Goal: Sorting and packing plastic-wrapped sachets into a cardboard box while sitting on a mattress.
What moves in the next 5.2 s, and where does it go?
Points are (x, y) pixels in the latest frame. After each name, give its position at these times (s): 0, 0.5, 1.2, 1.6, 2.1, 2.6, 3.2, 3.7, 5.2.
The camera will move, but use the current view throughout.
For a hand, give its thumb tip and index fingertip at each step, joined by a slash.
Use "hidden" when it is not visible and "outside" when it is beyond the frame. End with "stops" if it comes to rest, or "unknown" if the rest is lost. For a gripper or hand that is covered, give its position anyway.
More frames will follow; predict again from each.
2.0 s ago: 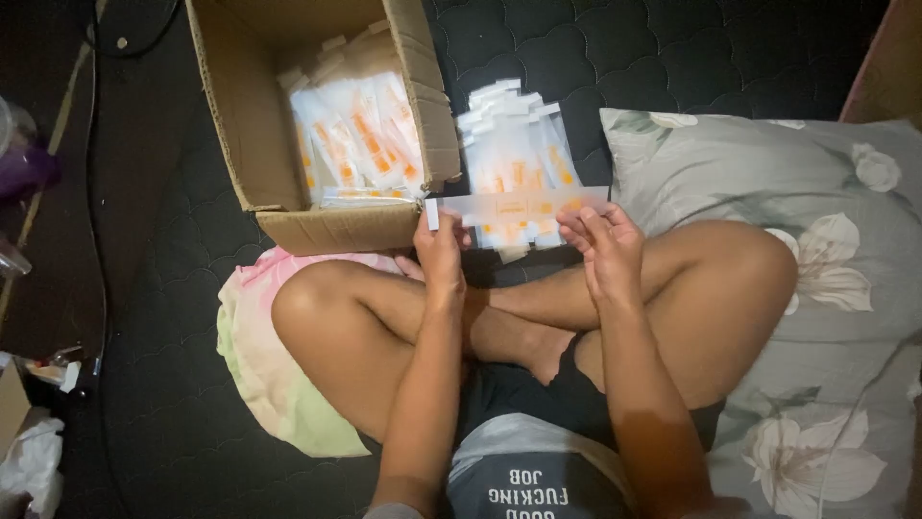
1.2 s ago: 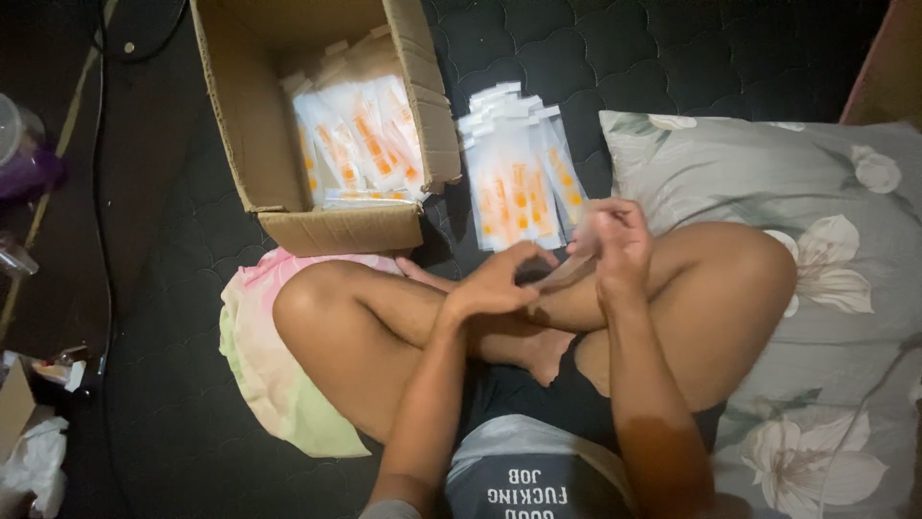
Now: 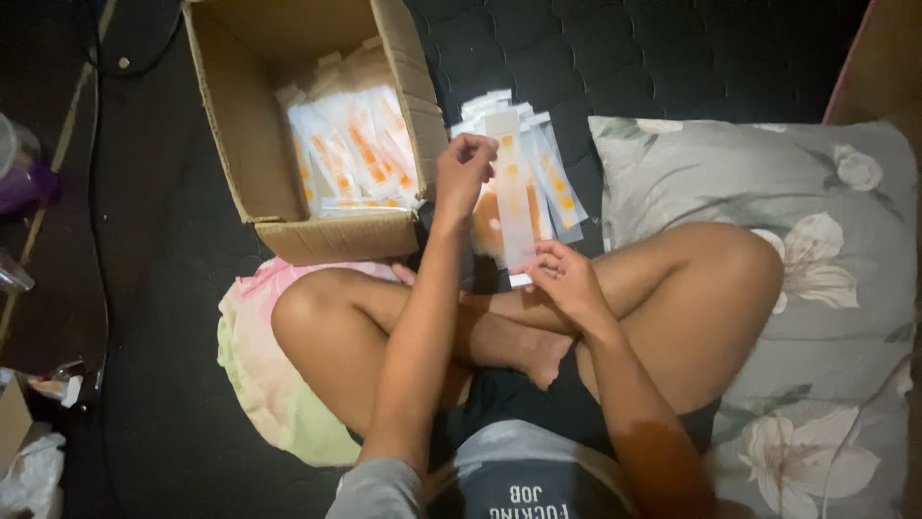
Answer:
long translucent sachet with orange print: (511, 202) (508, 209) (507, 214) (510, 213) (545, 241) (536, 227) (513, 179) (517, 184) (515, 199)
left hand: (495, 145)/(494, 146) (490, 152)/(491, 155) (491, 156)/(490, 159) (490, 161)/(490, 161) (530, 226)/(520, 199) (526, 182)/(522, 189) (497, 119)/(497, 124) (503, 119)/(503, 123) (509, 147)/(494, 119)
right hand: (526, 269)/(523, 246) (521, 277)/(518, 258) (520, 281)/(515, 270) (524, 270)/(524, 269) (574, 226)/(575, 224) (546, 228)/(535, 222) (526, 252)/(516, 251) (522, 256)/(513, 255) (509, 258)/(517, 245)

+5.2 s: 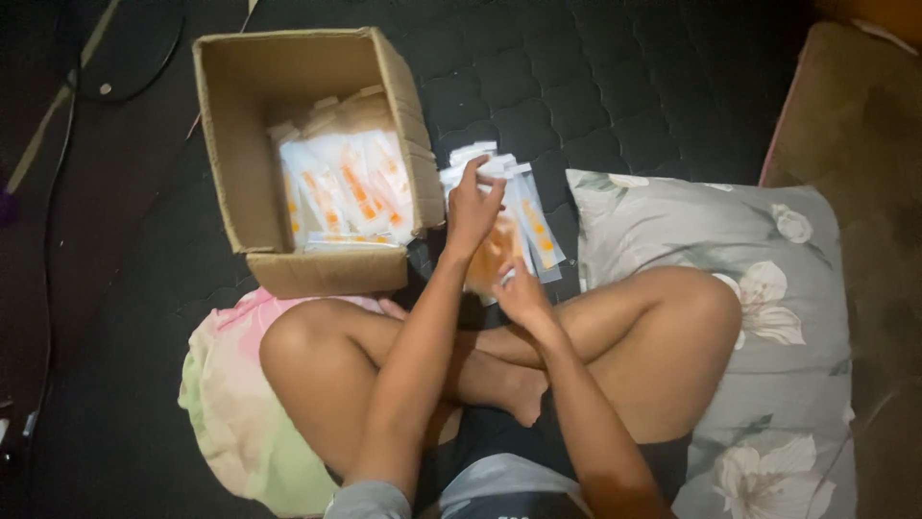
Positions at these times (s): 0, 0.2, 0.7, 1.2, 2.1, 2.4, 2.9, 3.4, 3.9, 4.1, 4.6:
long translucent sachet with orange print: (504, 231) (488, 219) hidden hidden hidden hidden hidden hidden hidden hidden hidden
long translucent sachet with orange print: (351, 239) (351, 239) hidden hidden (498, 242) (518, 266) (516, 287) (505, 228) (512, 237) stops
left hand: (501, 182)/(487, 157) (459, 147)/(457, 132) (354, 203)/(348, 201) (347, 184)/(347, 175) (455, 237)/(461, 231) (487, 266)/(489, 259) (460, 274)/(467, 268) (438, 230)/(434, 226) (448, 234)/(446, 230) (445, 245)/(442, 241) (439, 234)/(441, 232)
right hand: (496, 286)/(504, 274) (482, 255)/(493, 244) (358, 203)/(366, 191) (369, 202)/(372, 203) (539, 225)/(524, 228) (540, 263)/(537, 241) (525, 284)/(522, 276) (567, 214)/(562, 211) (585, 226)/(584, 221) stops

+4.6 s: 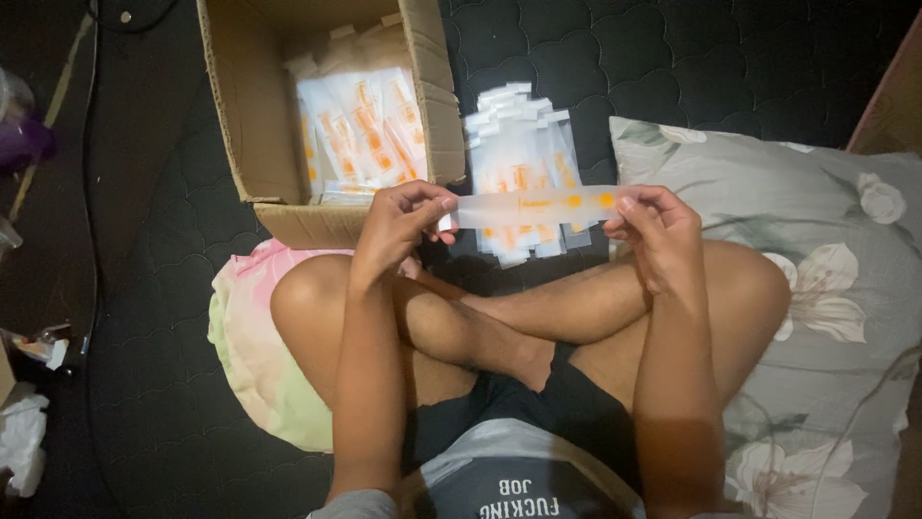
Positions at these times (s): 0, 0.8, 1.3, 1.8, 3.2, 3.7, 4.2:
long translucent sachet with orange print: (536, 208) (571, 245) (534, 232) (518, 217) (518, 225) (517, 224) (570, 193)
left hand: (454, 201)/(457, 198) (499, 279)/(503, 273) (544, 204)/(547, 197) (504, 133)/(503, 133) (513, 142)/(512, 140) (509, 144)/(510, 140) (477, 192)/(476, 186)
right hand: (625, 202)/(625, 191) (621, 199)/(628, 196) (553, 212)/(568, 171) (515, 260)/(516, 238) (510, 280)/(506, 245) (516, 280)/(512, 263) (640, 200)/(623, 217)

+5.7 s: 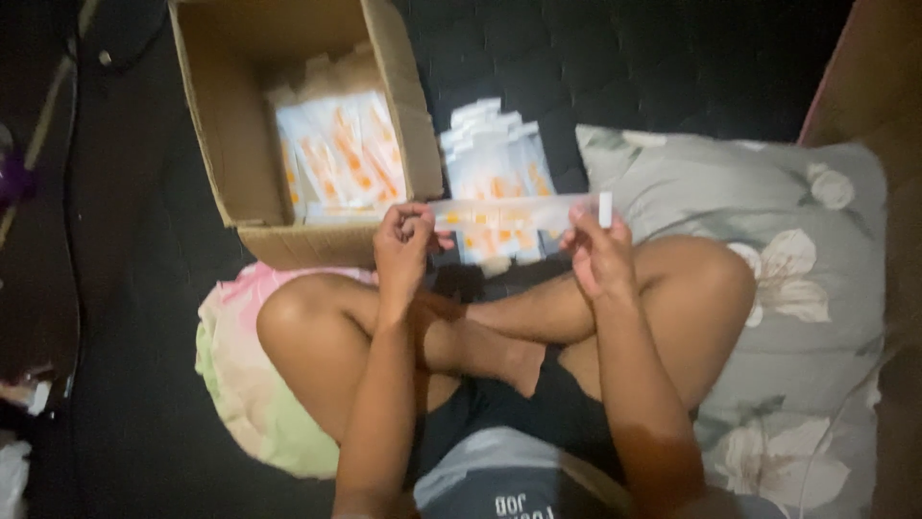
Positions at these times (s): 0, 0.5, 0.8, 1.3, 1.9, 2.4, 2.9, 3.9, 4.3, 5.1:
long translucent sachet with orange print: (519, 213) (515, 216) (515, 213) (514, 214) (512, 215) (547, 253) (513, 258) (494, 221) (492, 221) (487, 225)
left hand: (429, 217)/(429, 211) (428, 217)/(426, 212) (427, 213)/(425, 207) (425, 211)/(422, 204) (425, 211)/(423, 204) (489, 283)/(502, 265) (491, 207)/(491, 209) (474, 158)/(476, 158) stops
right hand: (573, 211)/(583, 208) (569, 215)/(579, 210) (569, 214)/(577, 208) (567, 216)/(575, 210) (567, 217)/(574, 210) (571, 208)/(578, 203) (505, 242)/(510, 228) (503, 285)/(502, 276) (503, 289)/(500, 278) (501, 293)/(495, 287)

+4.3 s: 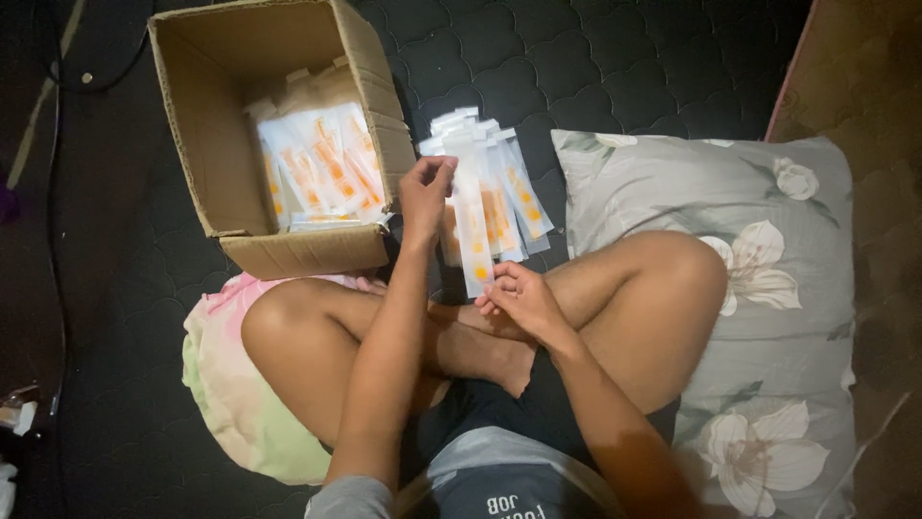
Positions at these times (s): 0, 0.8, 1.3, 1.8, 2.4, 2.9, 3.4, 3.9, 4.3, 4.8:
long translucent sachet with orange print: (471, 222) (466, 225) (489, 226) (504, 256) (479, 233) (478, 230) (477, 230) (474, 230) (495, 215) (534, 249)
left hand: (453, 160)/(454, 160) (449, 160)/(450, 159) (476, 207)/(461, 189) (500, 236)/(503, 210) (459, 171)/(460, 173) (461, 167)/(460, 167) (465, 167)/(466, 166) (461, 166)/(462, 166) (426, 201)/(427, 195) (483, 247)/(480, 247)
right hand: (485, 288)/(482, 277) (482, 291)/(476, 286) (506, 264)/(510, 264) (523, 231)/(506, 228) (488, 273)/(473, 274) (491, 283)/(475, 282) (486, 285)/(468, 280) (487, 284)/(472, 281) (546, 239)/(588, 210) (501, 245)/(507, 243)

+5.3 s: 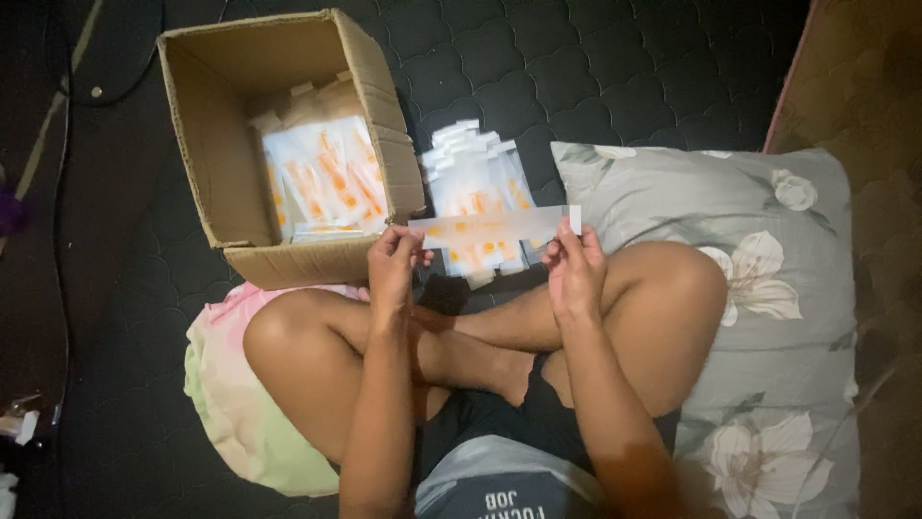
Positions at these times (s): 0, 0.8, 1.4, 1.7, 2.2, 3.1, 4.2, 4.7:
long translucent sachet with orange print: (494, 226) (504, 221) (535, 243) (504, 254) (475, 225) (474, 227) (530, 236) (484, 211)
left hand: (419, 237)/(419, 239) (427, 230)/(429, 225) (465, 253)/(473, 230) (507, 226)/(506, 223) (454, 157)/(457, 157) (459, 160)/(460, 156) (477, 227)/(473, 231) (415, 214)/(412, 211)
right hand: (562, 226)/(567, 228) (558, 222)/(569, 218) (561, 221)/(566, 209) (511, 239)/(518, 215) (480, 272)/(478, 259) (480, 289)/(477, 274) (503, 236)/(506, 240) (538, 206)/(552, 204)

